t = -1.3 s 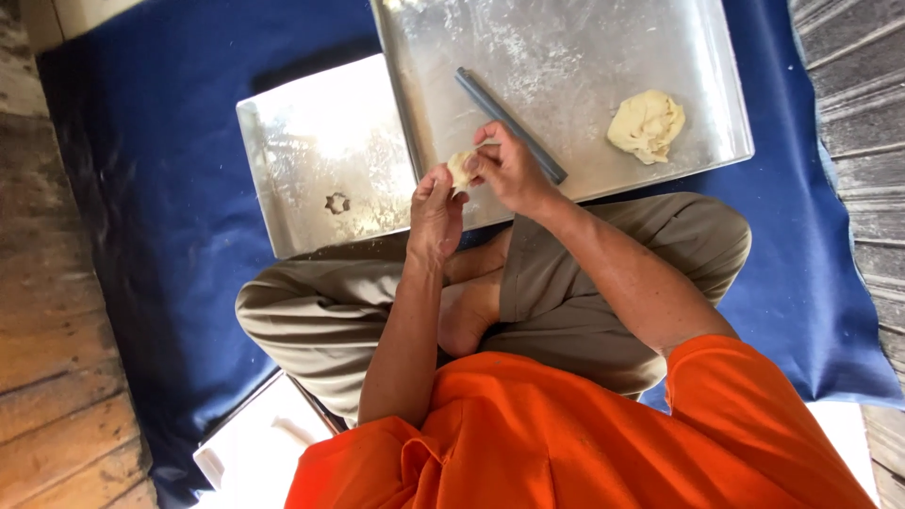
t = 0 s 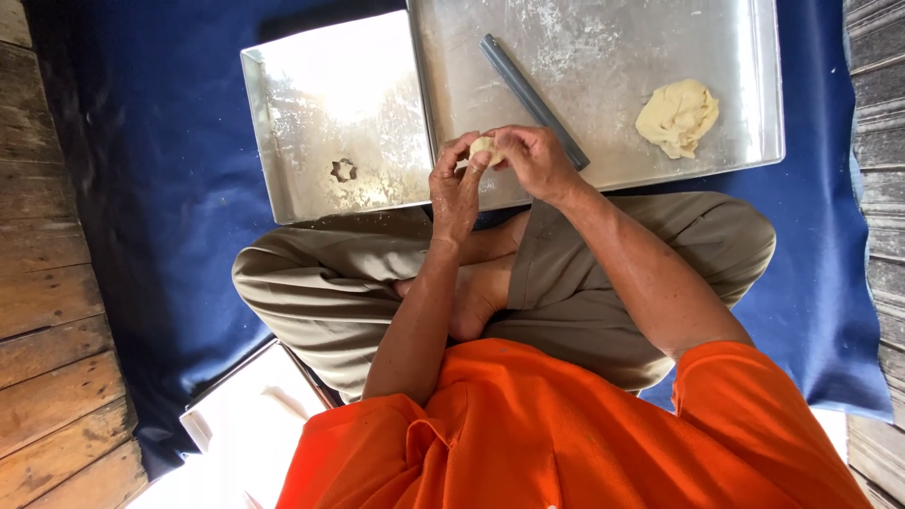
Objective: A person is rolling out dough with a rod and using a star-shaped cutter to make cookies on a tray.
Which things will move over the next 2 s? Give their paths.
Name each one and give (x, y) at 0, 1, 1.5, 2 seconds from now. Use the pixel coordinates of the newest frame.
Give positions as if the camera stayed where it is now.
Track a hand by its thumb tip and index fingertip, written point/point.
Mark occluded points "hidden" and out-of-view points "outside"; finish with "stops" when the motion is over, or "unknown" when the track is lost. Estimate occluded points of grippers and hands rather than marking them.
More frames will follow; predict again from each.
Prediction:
left hand: (486, 150)/(478, 136) (464, 151)/(470, 145) (475, 153)/(476, 141) (481, 156)/(467, 139)

